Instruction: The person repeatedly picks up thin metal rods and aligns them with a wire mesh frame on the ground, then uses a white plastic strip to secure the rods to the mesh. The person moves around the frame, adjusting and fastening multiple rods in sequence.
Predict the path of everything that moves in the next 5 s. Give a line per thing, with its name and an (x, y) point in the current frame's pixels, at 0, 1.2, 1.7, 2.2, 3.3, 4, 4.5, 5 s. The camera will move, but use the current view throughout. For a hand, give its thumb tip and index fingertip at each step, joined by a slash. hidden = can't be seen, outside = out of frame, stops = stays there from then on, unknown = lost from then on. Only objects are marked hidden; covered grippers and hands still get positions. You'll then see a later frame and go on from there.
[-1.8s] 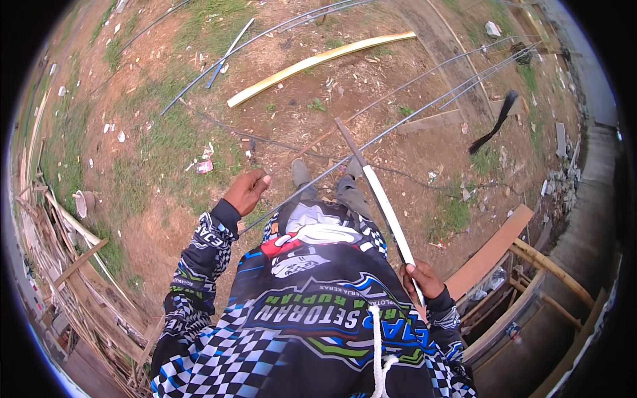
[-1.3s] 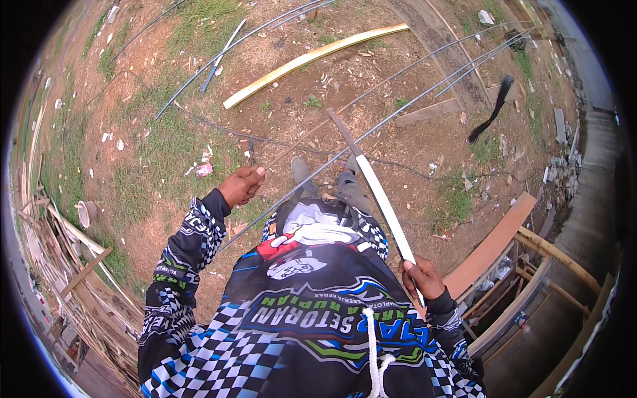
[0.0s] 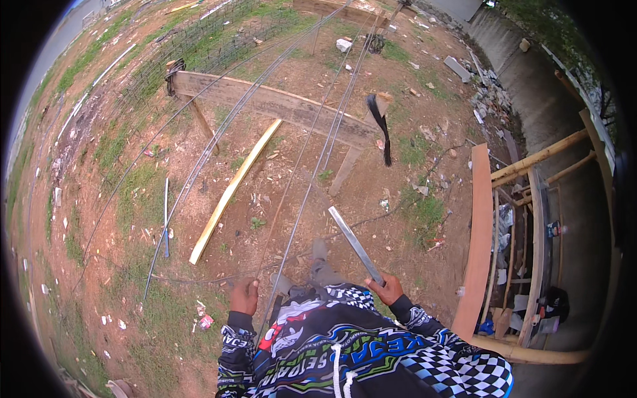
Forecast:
metal rebar bending tool with silver handle: (343, 229) (387, 210) (385, 203) (386, 211) (368, 211) (377, 235) (415, 211) (448, 141)
rusty thin steel rod: (304, 149) (383, 2) stops
gray thin steel rod: (317, 167) (323, 143) (326, 122) (334, 113) (304, 173) (387, 5) stops
gray thin steel rod: (339, 119) (339, 119) (339, 119) (343, 109) (310, 171) (391, 6) stops
left hand: (254, 286)/(252, 288) (288, 232)/(287, 237) (309, 162)/(309, 167) (310, 169)/(311, 180) (254, 303)/(258, 308) (281, 272)/(252, 251) (287, 210)/(264, 199) (401, 94)/(394, 92)
right hand: (367, 284)/(374, 286) (395, 268)/(399, 277) (393, 261)/(397, 270) (390, 266)/(393, 279) (379, 262)/(384, 271) (382, 276)/(385, 284) (428, 245)/(429, 250) (450, 163)/(450, 171)

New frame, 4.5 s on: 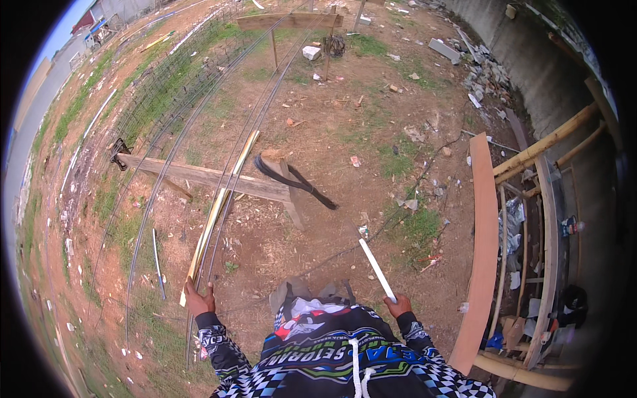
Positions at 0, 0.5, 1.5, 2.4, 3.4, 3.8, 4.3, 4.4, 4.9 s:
metal rebar bending tool with silver handle: (370, 257) (416, 157) (417, 118) hidden (391, 27) (387, 23) (379, 20) (378, 21) (373, 24)
left hand: (209, 285)/(188, 277) (310, 131)/(302, 130) (362, 30)/(358, 32) (337, 22)/(330, 21) (348, 4)/(347, 4) (345, 1)/outside outside (317, 1)/(314, 1) (315, 3)/(313, 2)
right hand: (384, 298)/(389, 300) (417, 189)/(418, 198) (417, 118)/(422, 126) (399, 53)/(403, 56) (392, 28)/(395, 30) (391, 23)/(395, 25) (382, 22)/(384, 22) (381, 23)/(384, 24) (377, 25)/(380, 26)

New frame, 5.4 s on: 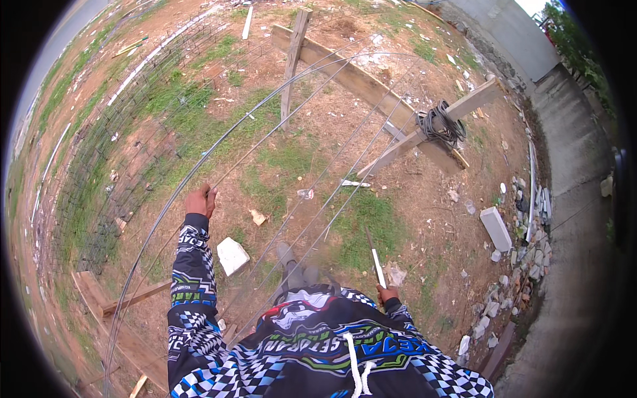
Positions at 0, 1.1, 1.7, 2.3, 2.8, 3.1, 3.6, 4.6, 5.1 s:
metal rebar bending tool with silver handle: (376, 259) (375, 284) hidden hidden hidden hidden (388, 272) (225, 376) (216, 389)
rust-streaked thin steel rod: (244, 157) (236, 244) (156, 301) (153, 342) (166, 357) (145, 368) (145, 368) (154, 391) (152, 382)
left hand: (212, 187)/(205, 193) (200, 302)/(195, 306) (176, 292)/(172, 298) (180, 318)/(178, 320) (199, 334)/(196, 335) (188, 330)/(181, 329) (154, 393)/(148, 387) (148, 380)/(146, 379) (151, 381)/(150, 380)
right hand: (376, 285)/(379, 292) (375, 303)/(377, 311) (346, 280)/(352, 286) (311, 261)/(319, 266) (324, 262)/(332, 268) (336, 265)/(343, 273) (372, 290)/(373, 300) (248, 394)/(245, 388) outside

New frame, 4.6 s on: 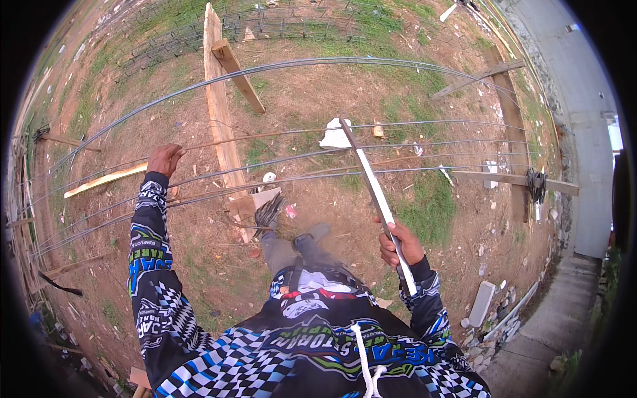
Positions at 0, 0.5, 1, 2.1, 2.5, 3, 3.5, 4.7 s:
metal rebar bending tool with silver handle: (376, 191) (368, 196) (354, 197) (219, 218) (203, 225) (204, 225) (194, 219) (189, 210)
rust-streaked thin steel rod: (279, 133) (261, 131) (255, 130) (142, 158) (150, 157) (157, 156) (126, 170) (247, 201)
left hand: (182, 152)/(178, 150) (188, 153)/(184, 154) (189, 154)/(186, 153) (127, 172)/(122, 175) (133, 169)/(126, 176) (134, 169)/(133, 173) (119, 169)/(118, 170) (127, 150)/(127, 151)
right hand: (392, 225)/(377, 221) (375, 222)/(360, 222) (358, 224)/(345, 223) (227, 269)/(222, 267) (199, 266)/(201, 262) (195, 265)/(199, 262) (183, 266)/(189, 264) (171, 244)/(178, 241)

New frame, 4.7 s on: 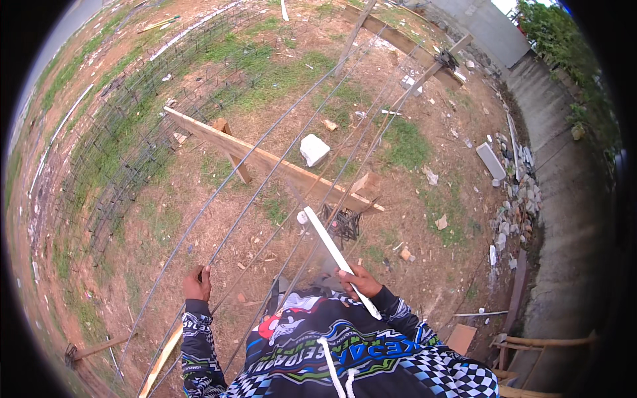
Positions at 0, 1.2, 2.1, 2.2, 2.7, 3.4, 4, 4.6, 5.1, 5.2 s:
metal rebar bending tool with silver handle: (326, 239) (327, 206) (326, 234) (329, 233) (330, 230) (347, 221) (322, 227) (278, 280) (231, 328) (225, 341)
gray thin steel rod: (254, 198) (221, 266) (253, 236) (263, 248) (252, 247) (217, 339) stops
gray thin steel rod: (224, 182) (224, 182) (224, 182) (224, 182) (224, 182) (191, 260) (189, 246) (174, 272) (149, 338) (149, 338)
left hand: (208, 268)/(205, 272) (203, 311)/(193, 313) (202, 332)/(201, 345) (211, 339)/(212, 353) (204, 328)/(203, 339) (188, 268)/(183, 272) (195, 243)/(191, 249) (169, 309)/(156, 299) (123, 387)/(110, 378) (124, 391)/(115, 388)
right hand: (340, 272)/(337, 272) (341, 240)/(337, 232) (339, 281)/(338, 272) (340, 282)/(339, 272) (344, 278)/(343, 269) (358, 261)/(356, 253) (337, 270)/(334, 261) (313, 313)/(308, 307) (266, 368)/(263, 357) (255, 378)/(253, 368)

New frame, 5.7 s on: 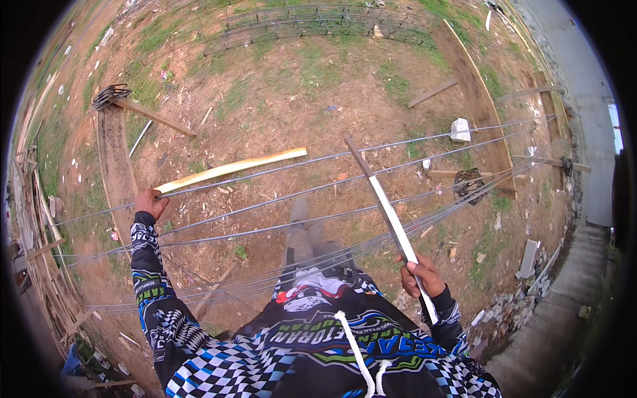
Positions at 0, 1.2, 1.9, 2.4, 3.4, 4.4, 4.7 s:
metal rebar bending tool with silver handle: (390, 214) (315, 240) (310, 248) (299, 237) (311, 253) (311, 245) (315, 241)
gray thin steel rod: (289, 165) (261, 170) (258, 165) (254, 160) (231, 166) (261, 162) (266, 161)
left hand: (166, 200)/(159, 197) (165, 186)/(157, 190) (165, 183)/(158, 186) (168, 187)/(162, 192) (142, 200)/(137, 198) (181, 191)/(176, 189) (168, 194)/(161, 197)
right hand: (409, 263)/(397, 260) (317, 288)/(310, 279) (319, 295)/(306, 284) (303, 279)/(292, 276) (307, 314)/(303, 307) (304, 292)/(299, 287) (306, 292)/(302, 286)

